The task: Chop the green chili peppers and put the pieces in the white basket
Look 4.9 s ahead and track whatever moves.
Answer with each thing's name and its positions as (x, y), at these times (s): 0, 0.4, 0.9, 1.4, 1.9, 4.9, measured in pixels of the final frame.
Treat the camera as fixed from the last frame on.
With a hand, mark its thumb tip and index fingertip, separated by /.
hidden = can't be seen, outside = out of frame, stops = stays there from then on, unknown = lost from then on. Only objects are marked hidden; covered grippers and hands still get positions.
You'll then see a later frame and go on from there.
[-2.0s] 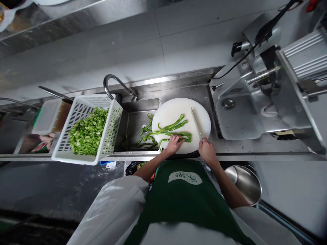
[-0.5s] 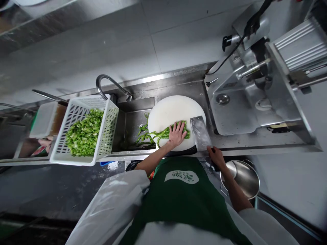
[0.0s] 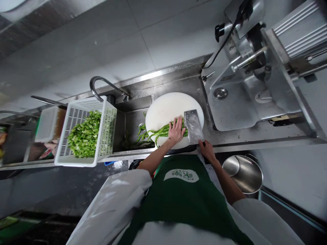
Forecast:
steel cleaver: (194, 127) (192, 127) (191, 129) (186, 130) (187, 128) (173, 131)
left hand: (185, 128)/(182, 118) (185, 129)/(182, 118) (180, 129)/(175, 119) (182, 129)/(177, 119) (178, 130)/(173, 119) (166, 130)/(166, 118)
right hand: (199, 140)/(200, 146) (197, 140)/(199, 143) (196, 141)/(198, 145) (193, 143)/(196, 148) (194, 142)/(196, 148) (171, 146)/(172, 152)

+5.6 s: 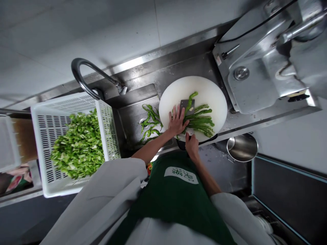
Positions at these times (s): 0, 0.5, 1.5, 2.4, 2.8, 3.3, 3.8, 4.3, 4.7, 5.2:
steel cleaver: (188, 118) (199, 114) (222, 104) (222, 103) (217, 106) (211, 107) (206, 106) (208, 102) (199, 104) (193, 106)
right hand: (187, 133)/(188, 138) (204, 129)/(205, 133) (230, 122)/(227, 119) (229, 120)/(227, 119) (224, 124)/(222, 123) (221, 123)/(219, 124) (221, 122)/(219, 122) (219, 118)/(219, 118) (210, 119)/(209, 119) (205, 120)/(205, 119)

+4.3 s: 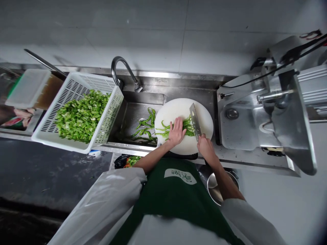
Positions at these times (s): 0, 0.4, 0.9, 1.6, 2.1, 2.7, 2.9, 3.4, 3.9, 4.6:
steel cleaver: (195, 122) (189, 121) (184, 120) (182, 124) (176, 124) (171, 124) (169, 125) (176, 126) (182, 129) (173, 126)
bunch of green chili peppers: (180, 128) (181, 129) (181, 128) (181, 128) (183, 127) (183, 127) (183, 127) (186, 126) stops
left hand: (186, 130)/(182, 119) (185, 131)/(183, 121) (182, 132)/(179, 123) (175, 132)/(171, 123) (172, 133)/(168, 123) (166, 131)/(161, 122) (168, 134)/(165, 125) (168, 136)/(166, 127) (174, 135)/(174, 126) (170, 134)/(170, 132)
right hand: (199, 138)/(200, 139) (192, 136)/(192, 136) (188, 136)/(189, 136) (187, 140)/(189, 141) (183, 138)/(184, 140) (178, 139)/(180, 141) (174, 140)/(176, 141) (182, 138)/(184, 139) (188, 143)/(189, 144) (180, 140)/(181, 141)

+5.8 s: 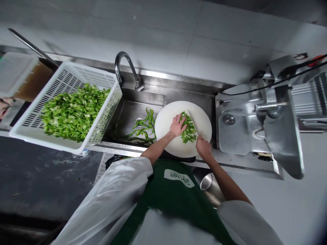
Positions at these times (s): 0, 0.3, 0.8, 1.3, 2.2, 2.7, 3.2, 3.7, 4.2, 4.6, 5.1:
steel cleaver: (193, 124) (202, 131) (198, 135) (173, 128) (119, 114) (163, 129) (200, 142) (195, 138) (147, 112) (135, 111) (185, 130)
bunch of green chili peppers: (188, 129) (184, 130) (187, 126) (191, 124) (77, 124) hidden hidden hidden hidden hidden hidden
small handful of chili pieces: hidden hidden hidden hidden (181, 120) (181, 120) (181, 120) (187, 123) (143, 103) hidden hidden
left hand: (187, 125)/(185, 117) (185, 143)/(184, 128) (197, 139)/(194, 127) (197, 138)/(196, 128) (65, 117)/(56, 119) (94, 91)/(87, 89) (140, 107)/(145, 102) (192, 133)/(193, 123) (147, 107)/(149, 102) (71, 103)/(71, 100) (143, 127)/(142, 125)
right hand: (201, 141)/(200, 138) (205, 144)/(205, 148) (194, 147)/(195, 150) unknown

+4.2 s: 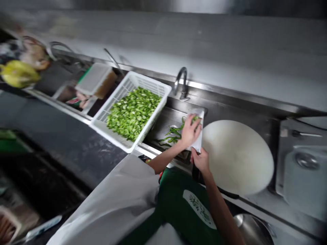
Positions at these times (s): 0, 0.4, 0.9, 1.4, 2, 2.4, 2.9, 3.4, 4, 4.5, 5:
steel cleaver: (196, 130) (184, 128) (234, 159) (240, 164) (241, 165) (242, 166) (244, 166) (244, 166) (243, 166) (239, 162) (233, 161)
bunch of green chili peppers: (175, 134) (175, 134) (175, 134) (183, 136) (184, 132) (180, 133) (175, 129) (187, 125) (190, 132) (188, 138) (182, 135)
left hand: (199, 126)/(200, 120) (133, 111)/(133, 108) (178, 137)/(176, 134) (186, 140)/(187, 139) (192, 136)/(193, 135) (176, 131)/(177, 128) (178, 130)/(174, 129) (190, 130)/(187, 125) (192, 140)/(188, 132) (195, 144)/(193, 136) (188, 138)/(188, 127)
right hand: (189, 147)/(192, 153) (186, 147)/(191, 153) (235, 177)/(237, 186) (236, 181)/(236, 193) (236, 181)/(237, 193) (237, 182)/(239, 195) (239, 186)/(237, 195) (237, 184)/(236, 195) (237, 183)/(236, 193) (235, 180)/(235, 191) (232, 177)/(232, 185)

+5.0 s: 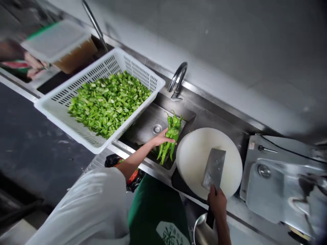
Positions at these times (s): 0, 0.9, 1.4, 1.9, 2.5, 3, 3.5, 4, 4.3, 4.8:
steel cleaver: (214, 169) (238, 183) (244, 183) (243, 183) (243, 183) (243, 185) (237, 183) (236, 180) (240, 182) (239, 179)
bunch of green chili peppers: (170, 137) (225, 169) (220, 174) (223, 173) (223, 177) (223, 177) (223, 177) (217, 171) (219, 171) (221, 172)
long green chili pepper: hidden hidden hidden (217, 154) (214, 140) (206, 150) (209, 145) (205, 148) stops
left hand: (176, 142)/(177, 130) (222, 162)/(219, 157) (210, 182)/(218, 172) (220, 175)/(219, 166) (223, 145)/(220, 143) (216, 155)/(216, 156) (222, 145)/(221, 139) (219, 171)/(220, 156) (224, 166)/(222, 159) (222, 163)/(219, 163)
right hand: (211, 186)/(211, 194) (237, 200)/(232, 201) (239, 202)/(234, 201) (239, 203)/(235, 200) (239, 203)/(234, 200) (240, 204)/(235, 203) (239, 200)/(229, 203) (235, 204)/(230, 202) (239, 205)/(235, 203) (237, 203)/(233, 200)

